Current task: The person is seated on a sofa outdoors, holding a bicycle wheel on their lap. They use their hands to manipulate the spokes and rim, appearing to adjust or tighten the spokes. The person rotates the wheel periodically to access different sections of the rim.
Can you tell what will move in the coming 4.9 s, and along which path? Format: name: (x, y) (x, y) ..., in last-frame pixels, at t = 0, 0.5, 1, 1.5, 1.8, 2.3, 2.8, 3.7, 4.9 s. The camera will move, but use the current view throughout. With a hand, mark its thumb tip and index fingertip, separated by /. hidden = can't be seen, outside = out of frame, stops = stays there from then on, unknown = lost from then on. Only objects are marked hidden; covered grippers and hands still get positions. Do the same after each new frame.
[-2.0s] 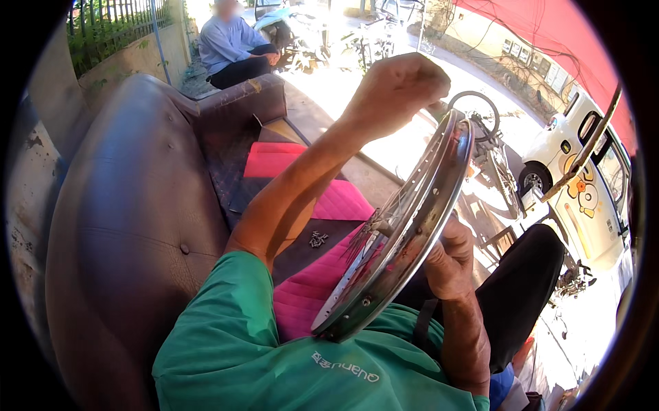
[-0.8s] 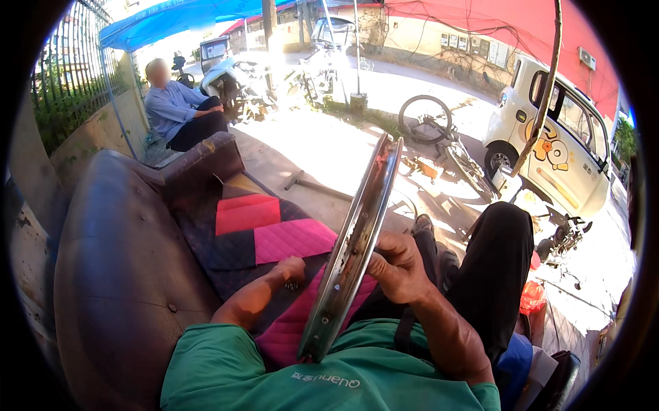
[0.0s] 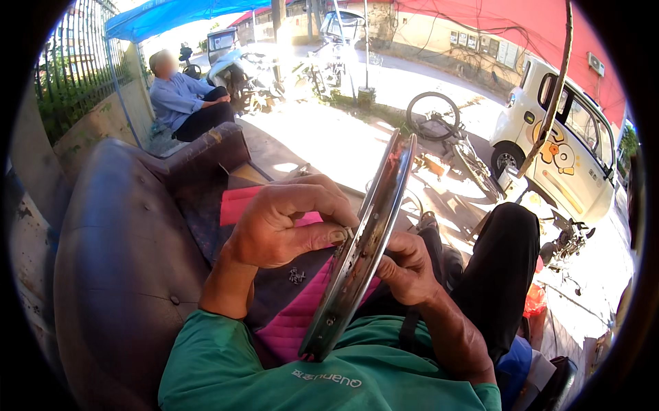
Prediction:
metal spoked bicycle wheel: (357, 247) (360, 247) (363, 244) (364, 244) (365, 244) (364, 244) (362, 241) (356, 243) (349, 234)
small metal spoke nipple: (348, 233) (359, 252) hidden hidden hidden hidden hidden hidden hidden
left hand: (340, 235)/(348, 220) (352, 252)/(356, 241) (355, 256)/(363, 248) (356, 255)/(360, 243) (353, 258)/(362, 247) (356, 231)/(373, 219) (352, 218)/(371, 191) (348, 215)/(366, 191) (330, 183)/(348, 163)
right hand: (371, 262)/(355, 254) (369, 264)/(354, 255) (365, 262)/(350, 249) (365, 258)/(350, 248) (367, 260)/(348, 248) (367, 257)/(347, 242) (368, 252)/(348, 234) (364, 248)/(346, 234) (343, 219)/(336, 221)

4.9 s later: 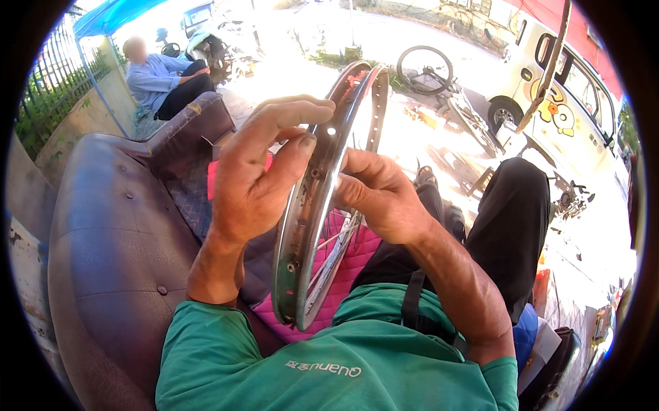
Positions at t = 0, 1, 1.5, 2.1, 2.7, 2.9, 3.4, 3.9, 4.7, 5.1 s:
metal spoked bicycle wheel: (332, 200) (321, 211) (304, 200) (299, 203) (300, 199) (296, 200) (303, 211) (311, 174) (374, 129) (395, 144)
left hand: (303, 140)/(322, 113) (393, 131)/(394, 106) (343, 104)/(352, 84) (328, 98)/(333, 84) (333, 97)/(337, 82) (332, 100)/(339, 86) (365, 133)/(364, 104) (340, 98)/(339, 83) (434, 57)/(364, 35) (446, 75)/(409, 67)
right hand: (323, 182)/(316, 184) (307, 204)/(294, 202) (346, 203)/(344, 201) (345, 224)/(348, 218) (338, 239)/(340, 232) (349, 215)/(341, 207) (355, 186)/(354, 195) (358, 176)/(348, 189) (386, 184)/(370, 192) (390, 187)/(377, 197)

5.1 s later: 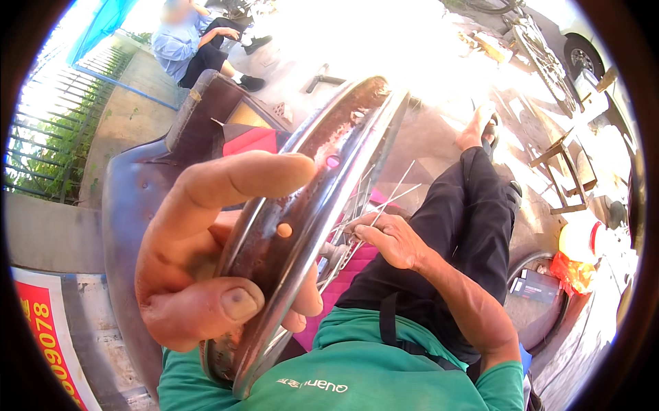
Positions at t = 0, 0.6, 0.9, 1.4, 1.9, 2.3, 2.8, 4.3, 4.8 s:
metal spoked bicycle wheel: (314, 236) (366, 193) (363, 196) (325, 166) (346, 156) (355, 154) (350, 152) (410, 173) (412, 197)
left hand: (244, 293)/(265, 139) (251, 319)/(228, 154) (231, 338)/(215, 267) (198, 298)/(196, 153) (223, 283)/(211, 133) (226, 279)/(223, 128) (178, 244)/(190, 131) (285, 334)/(308, 226) (499, 340)/(570, 220)
right hand: (363, 231)/(353, 232) (409, 176)/(398, 176) (410, 182)/(402, 175) (424, 137)/(412, 109) (420, 92)/(416, 74) (407, 84)/(421, 64) (334, 126)/(319, 84) (489, 129)/(477, 116) (513, 122)/(501, 112)

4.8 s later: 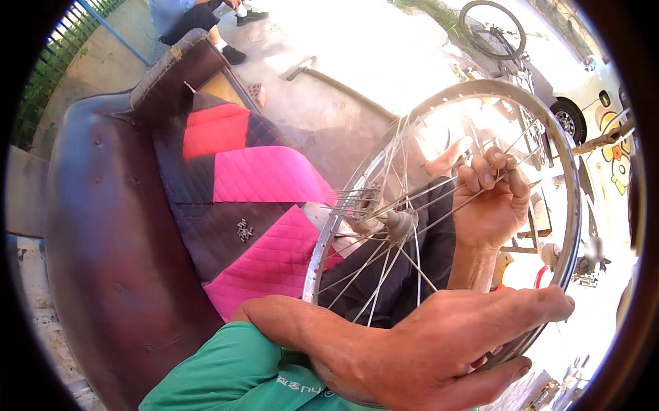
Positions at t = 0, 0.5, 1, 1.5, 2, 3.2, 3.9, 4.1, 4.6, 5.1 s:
metal spoked bicycle wheel: (427, 226) (416, 232) (416, 232) (417, 233) (415, 232) (474, 236) (379, 188) (374, 185) (357, 180) (332, 169)
left hand: (521, 363)/(591, 285) (524, 363)/(564, 320) (526, 361)/(564, 317) (517, 347)/(555, 305) (517, 349)/(557, 303) (484, 355)/(532, 242) (152, 287)/(201, 105) (145, 286)/(193, 101) (133, 295)/(167, 140) (259, 172)/(260, 162)
right hand: (519, 176)/(513, 165) (533, 213)/(528, 203) (533, 224)/(528, 209) (534, 226)/(530, 211) (529, 210)/(528, 194) (517, 190)/(501, 158) (417, 115)/(396, 159) (419, 107)/(390, 156) (370, 112)/(344, 174) (296, 195)/(305, 220)

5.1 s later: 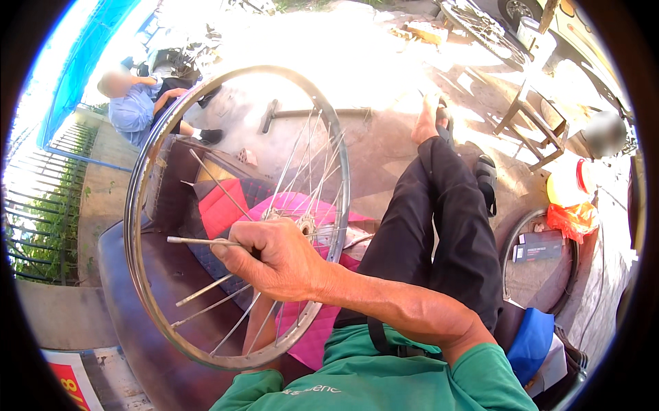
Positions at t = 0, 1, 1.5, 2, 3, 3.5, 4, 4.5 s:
metal spoked bicycle wheel: (245, 218) (234, 241) (240, 244) (246, 240) (193, 281) (204, 274) (208, 274) (209, 262)
small metal spoke nipple: hidden hidden (131, 222) (139, 176) (142, 248) (157, 181) hidden hidden
left hand: (253, 230)/(253, 220) (309, 264)/(309, 262) (132, 227)/(126, 221) (143, 190)/(134, 178) (150, 257)/(133, 247) (157, 196)/(152, 177) (177, 196)/(179, 180) (171, 230)/(168, 217)
right hand: (221, 248)/(250, 258) (250, 251)/(279, 265) (259, 249)/(283, 262) (259, 201)/(265, 220) (223, 212)/(208, 204) (226, 229)/(215, 219) (224, 251)/(216, 241) (218, 224)/(203, 217)

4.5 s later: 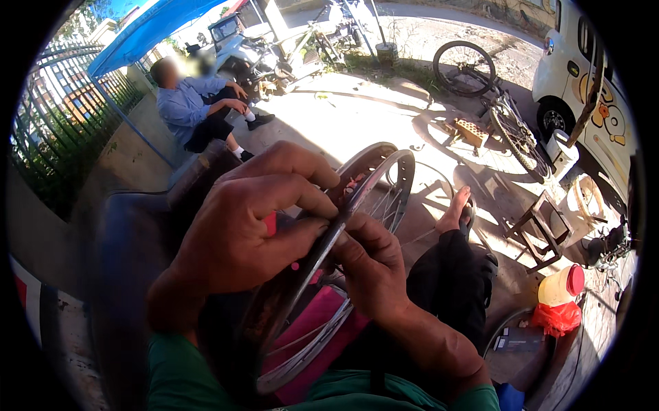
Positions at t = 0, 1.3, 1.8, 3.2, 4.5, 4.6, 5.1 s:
left hand: (319, 223)/(329, 211) (300, 238)/(306, 221) (301, 245)/(303, 230) (290, 249)/(304, 234) (285, 248)/(302, 231) (283, 250)/(300, 233) (280, 243)/(296, 230)
right hand: (337, 235)/(319, 226) (317, 252)/(298, 233) (314, 254)/(294, 254) (310, 254)/(301, 260) (313, 259)/(297, 260) (310, 261)/(296, 265) (310, 249)/(296, 260)

